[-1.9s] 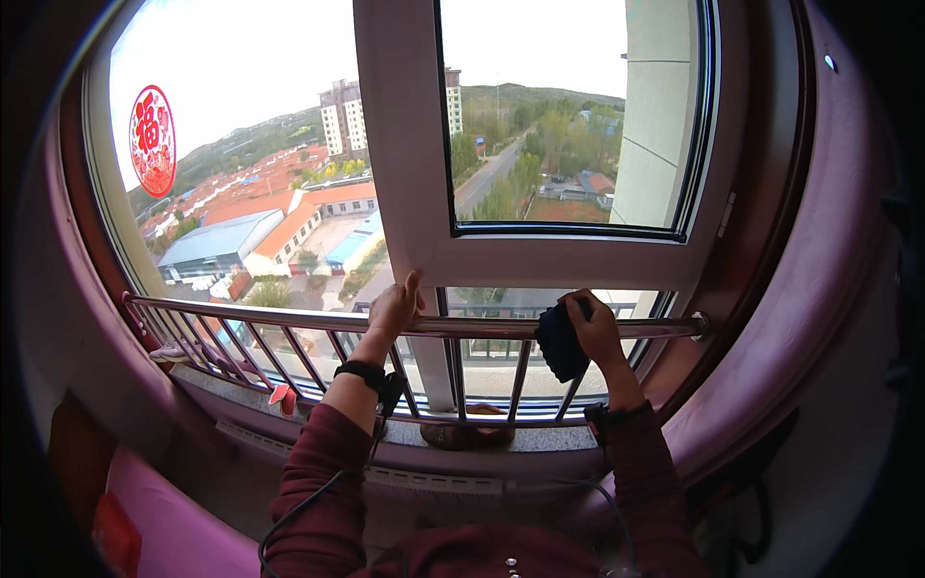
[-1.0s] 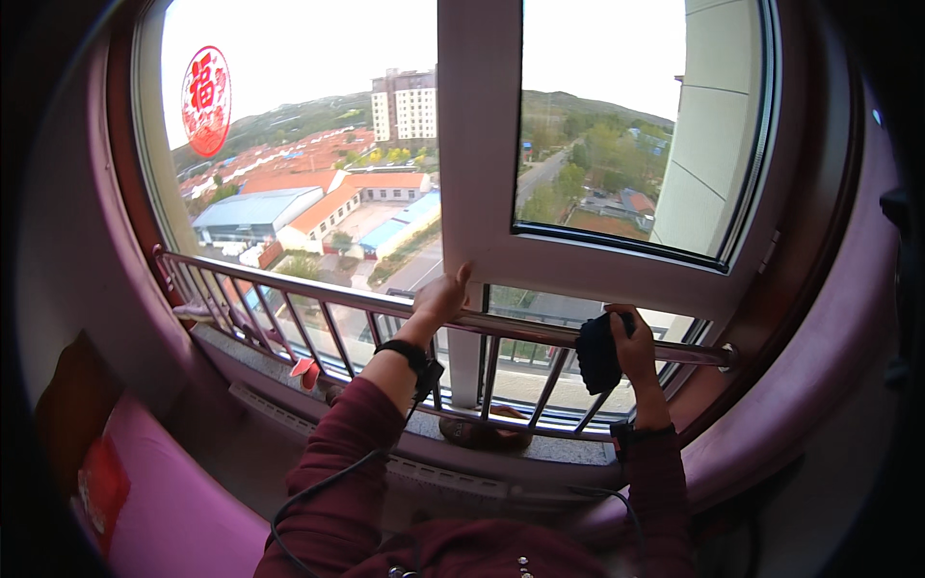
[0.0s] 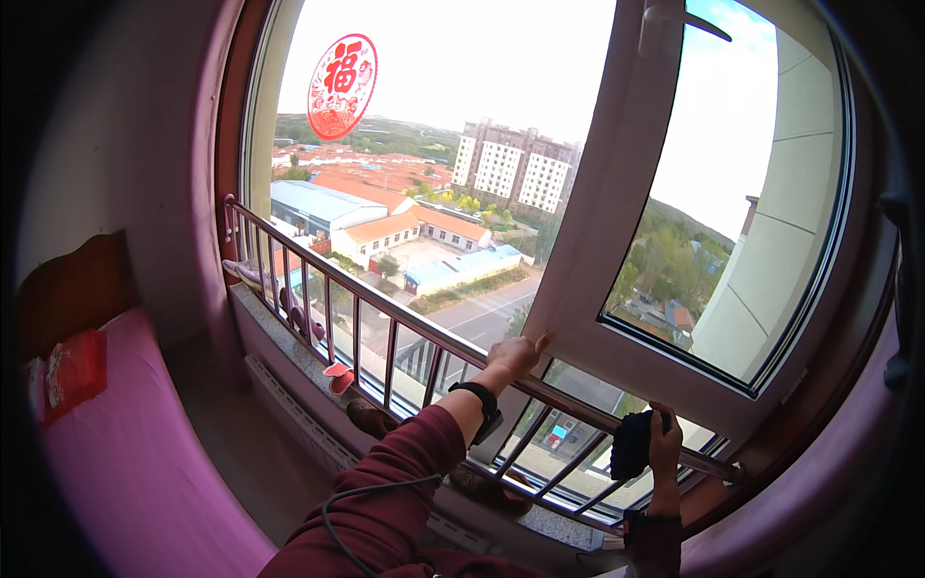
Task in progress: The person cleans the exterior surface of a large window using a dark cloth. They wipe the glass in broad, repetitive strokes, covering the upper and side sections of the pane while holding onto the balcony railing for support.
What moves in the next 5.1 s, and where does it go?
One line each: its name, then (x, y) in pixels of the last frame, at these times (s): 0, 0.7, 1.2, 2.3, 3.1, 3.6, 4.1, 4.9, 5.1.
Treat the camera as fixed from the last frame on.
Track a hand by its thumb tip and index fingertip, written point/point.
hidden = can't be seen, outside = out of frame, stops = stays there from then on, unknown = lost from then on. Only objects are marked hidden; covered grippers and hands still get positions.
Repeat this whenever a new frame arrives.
dark blue cloth: (630, 445) (635, 440) (726, 219) (707, 160) (581, 388) (482, 398) (394, 333) (509, 64) (520, 34)
white-framed window sash: (723, 202) (735, 189) (739, 173) (738, 203) stops
window lever handle: (699, 23) (699, 23) (699, 23) (678, 44) (685, 62) stops
left hand: (550, 333)/(526, 358) (547, 336)/(527, 357) (552, 342)/(533, 362) (556, 346)/(540, 363) (539, 381)/(542, 386) (480, 406)/(493, 396) (417, 348)/(417, 349) (536, 119)/(514, 79) (550, 42)/(520, 16)
right hand: (656, 412)/(652, 404) (659, 407)/(655, 402) (744, 157)/(747, 131) (686, 92)/(699, 76) (608, 347)/(599, 342) (463, 418)/(442, 381) (604, 409)/(609, 387) (610, 431)/(612, 432) (610, 434)/(613, 437)

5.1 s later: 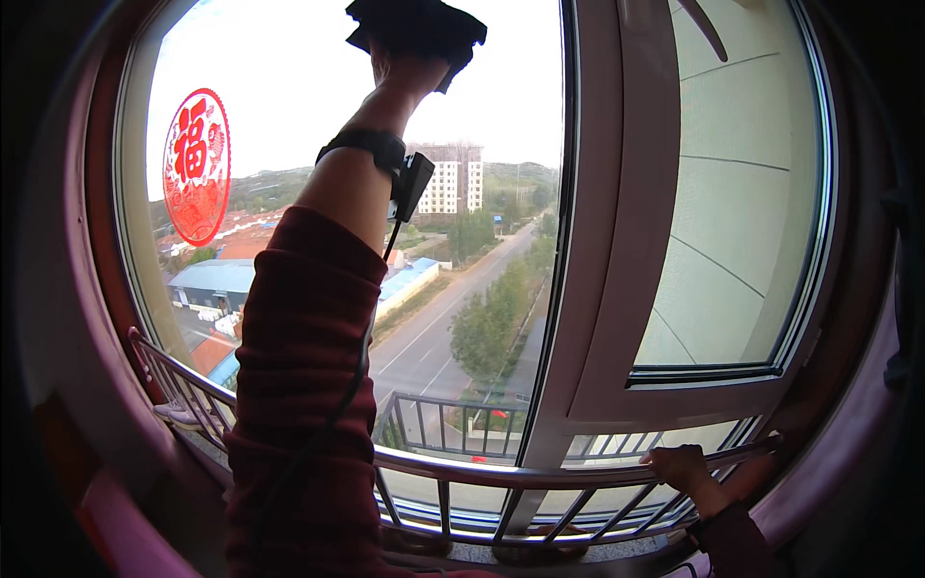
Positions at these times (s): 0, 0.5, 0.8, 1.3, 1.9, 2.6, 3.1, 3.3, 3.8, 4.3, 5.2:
dark blue cloth: (416, 26) (526, 391) (544, 218) (545, 20) (480, 328) (544, 79) (493, 387) (501, 211) (387, 73) (426, 398) (417, 281)
left hand: (461, 28)/(413, 0) (493, 393)/(528, 372) (503, 229)/(535, 202) (574, 27)/(553, 2) (473, 350)/(495, 329) (566, 70)/(545, 48) (472, 404)/(504, 397) (504, 241)/(526, 214) (462, 10)/outside (409, 409)/(437, 404) (402, 299)/(420, 273)
right hand: (648, 463)/(649, 462) (650, 463)/(650, 461) (648, 463)/(651, 463) (648, 464)/(651, 464) (650, 461)/(656, 462) (663, 460)/(668, 444) (666, 451)/(663, 451) (666, 455)/(662, 449) (674, 459)/(670, 445) (671, 451)/(675, 440) (677, 444)/(677, 442)

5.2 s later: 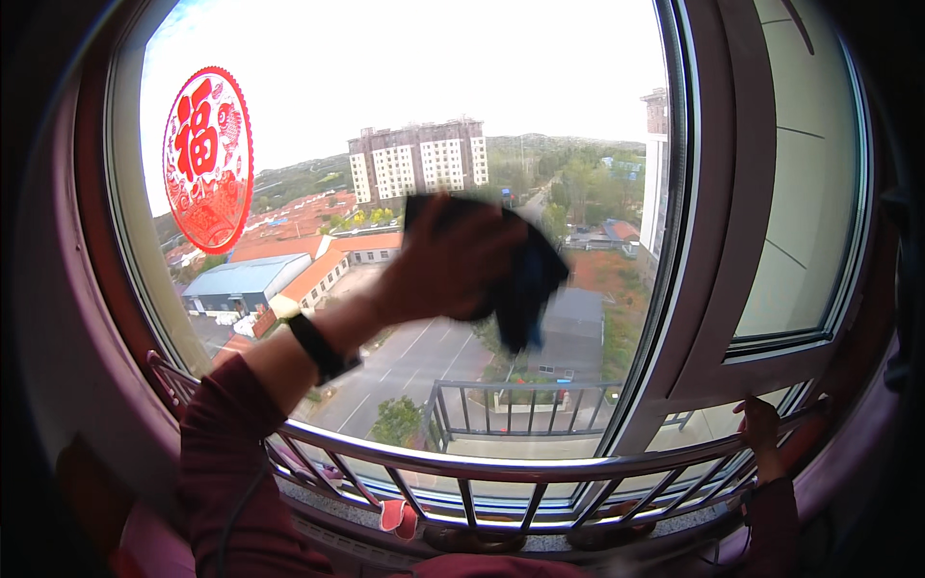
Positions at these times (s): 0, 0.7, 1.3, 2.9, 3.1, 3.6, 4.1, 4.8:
dark blue cloth: (499, 267) (341, 10) (480, 332) outside outside (628, 253) (606, 84) (621, 300)
left hand: (481, 289)/(503, 258) outside (490, 363)/(512, 353) outside outside (631, 292)/(654, 262) (648, 121)/(651, 104) (618, 334)/(635, 313)

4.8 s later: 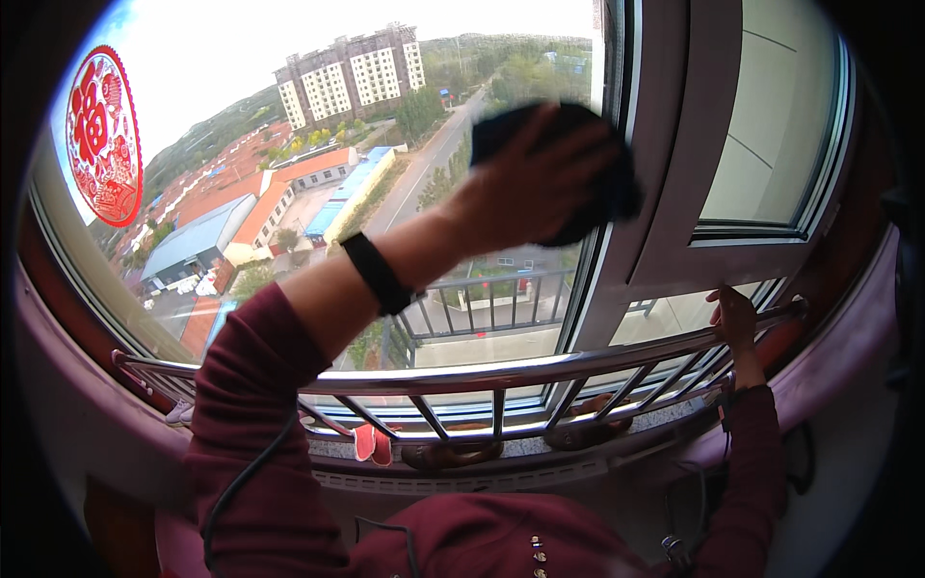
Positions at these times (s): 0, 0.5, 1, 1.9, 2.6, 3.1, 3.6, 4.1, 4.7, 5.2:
dark blue cloth: (561, 173) (344, 90) (398, 74) (548, 323) outside (442, 323) outside (521, 276) outside (436, 241)
left hand: (562, 213)/(580, 188) (380, 110)/(403, 55) (454, 58)/(493, 31) (535, 355)/(553, 355) unknown
right hand: (714, 301)/(713, 299) (715, 296)/(713, 300) (724, 286)/(714, 303) (711, 300)/(709, 296) (718, 287)/(711, 298) (721, 283)/(712, 301) (718, 289)/(712, 300) stops

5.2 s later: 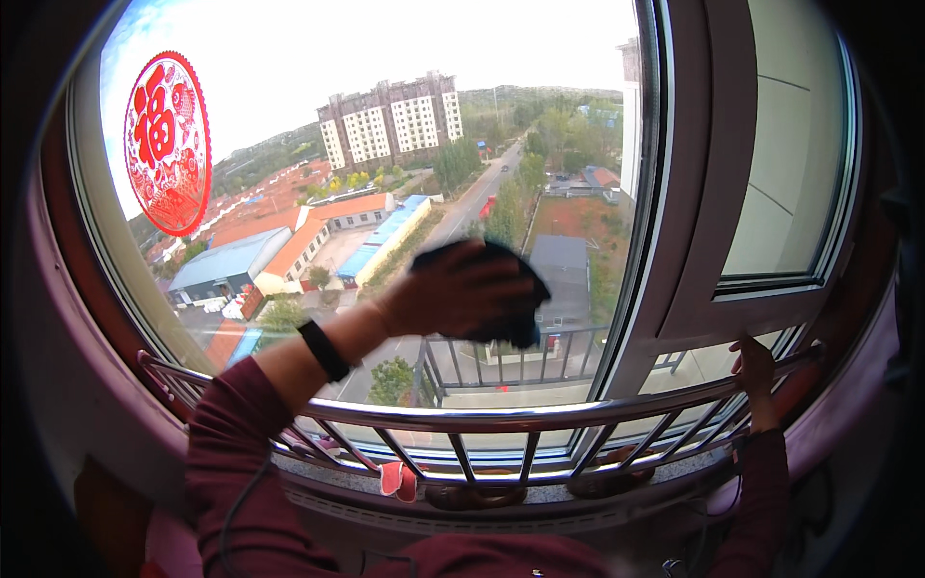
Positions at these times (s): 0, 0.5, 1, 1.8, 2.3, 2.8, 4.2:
dark blue cloth: (488, 293) (319, 36) (433, 274) (428, 251) (472, 248) (540, 140) (322, 289)
left hand: (490, 319)/(523, 302) outside (434, 309)/(436, 303) (440, 292)/(448, 262) (428, 327)/(431, 320) (275, 360)/(276, 368) (279, 366)/(291, 386)
right hand: (735, 346)/(735, 349) (747, 337)/(737, 353) (767, 329)/(755, 341) (440, 262)/(428, 255) (437, 253)/(453, 197) (501, 113)/(540, 58) (300, 304)/(269, 296)

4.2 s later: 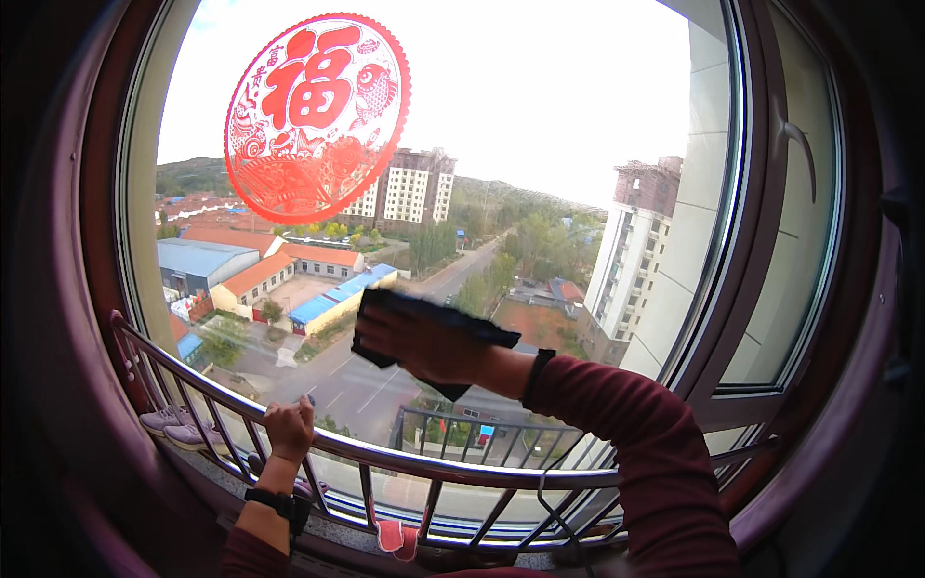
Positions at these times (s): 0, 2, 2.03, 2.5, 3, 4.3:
dark blue cloth: (429, 340) (458, 289) (469, 242) (568, 204) (572, 288) (717, 179)
left hand: (303, 399)/(306, 422) (303, 401)/(303, 423) (303, 401)/(302, 423) (298, 402)/(302, 426) (294, 401)/(299, 422) (278, 403)/(280, 419)
right hand: (398, 347)/(364, 328) (425, 311)/(417, 306) (450, 260)/(434, 252) (527, 217)/(505, 176) (572, 302)/(539, 291) (707, 148)/(706, 113)

